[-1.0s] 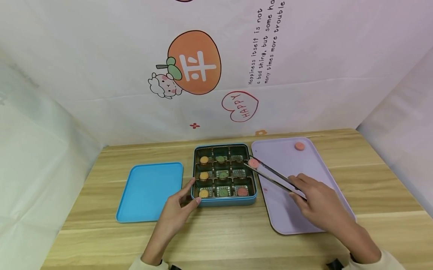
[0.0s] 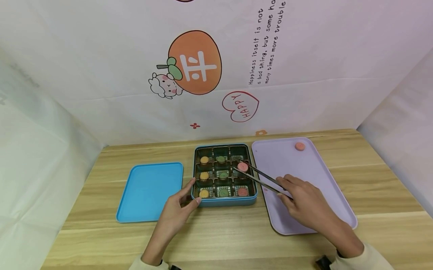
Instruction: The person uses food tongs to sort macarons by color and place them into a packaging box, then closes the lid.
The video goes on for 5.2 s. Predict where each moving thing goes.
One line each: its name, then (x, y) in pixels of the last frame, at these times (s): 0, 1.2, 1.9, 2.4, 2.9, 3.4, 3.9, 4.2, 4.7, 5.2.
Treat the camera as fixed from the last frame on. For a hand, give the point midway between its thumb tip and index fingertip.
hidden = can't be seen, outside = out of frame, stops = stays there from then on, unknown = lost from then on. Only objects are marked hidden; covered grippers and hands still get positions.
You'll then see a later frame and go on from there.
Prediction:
metal food tongs: (269, 184) (283, 178) (302, 170) (310, 167) (317, 163) (319, 163) (316, 164) (315, 163) (313, 163) (307, 158)
pink macaron: (300, 146) (300, 146) (300, 146) (300, 146) (300, 146) (300, 146) (300, 146) (300, 146) (296, 145) (287, 139)
right hand: (281, 188) (293, 183) (313, 179) (322, 176) (329, 172) (331, 170) (329, 172) (327, 174) (326, 174) (316, 169)

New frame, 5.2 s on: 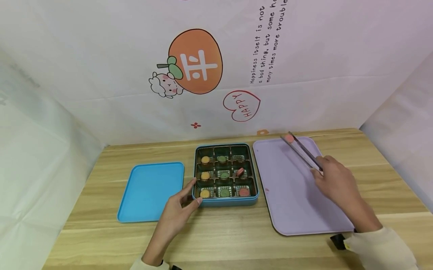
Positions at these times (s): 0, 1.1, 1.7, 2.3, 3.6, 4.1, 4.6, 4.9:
metal food tongs: (309, 157) (267, 167) (263, 170) (262, 170) (330, 166) (357, 175) (362, 179) (363, 178)
pink macaron: (289, 139) (245, 148) (242, 152) (237, 158) stops
right hand: (318, 169) (278, 173) (276, 175) (275, 175) (340, 177) (367, 187) (376, 187) (374, 188)

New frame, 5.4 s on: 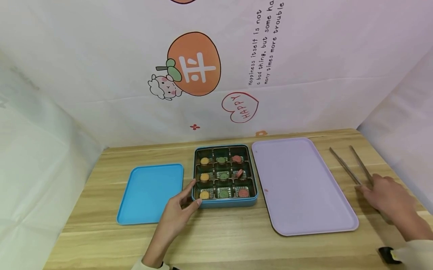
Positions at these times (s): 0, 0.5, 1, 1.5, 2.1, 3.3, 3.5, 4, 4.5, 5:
metal food tongs: (360, 177) (354, 186) stops
blue square box lid: (152, 194) (152, 194) (152, 194) (152, 194) (152, 194) (152, 193) (150, 194) (139, 192) (138, 186) (155, 184)
left hand: (203, 189) (203, 188) (192, 198) (165, 208) (142, 211) (142, 213) (142, 213) (131, 217) (130, 218) (137, 212)
right hand: (373, 182) (348, 175) (280, 183) (208, 221) (177, 215) (173, 205) (172, 205) (169, 198) (175, 181) (192, 176)

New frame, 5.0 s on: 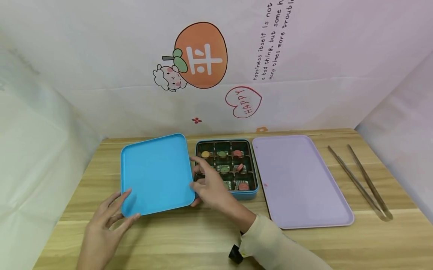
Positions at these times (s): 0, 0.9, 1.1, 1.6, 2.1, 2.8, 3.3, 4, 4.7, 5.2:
blue square box lid: (158, 175) (193, 170) (203, 163) (223, 148) (227, 157) (225, 163) stops
left hand: (138, 202) (159, 184) (171, 177) (189, 157) (200, 166) (207, 177) (208, 178) (209, 180) (212, 182) (227, 159)
right hand: (194, 169) (236, 164) (246, 159) (262, 150) (261, 154) (260, 163) (260, 171) (254, 184) (256, 185) (236, 160)

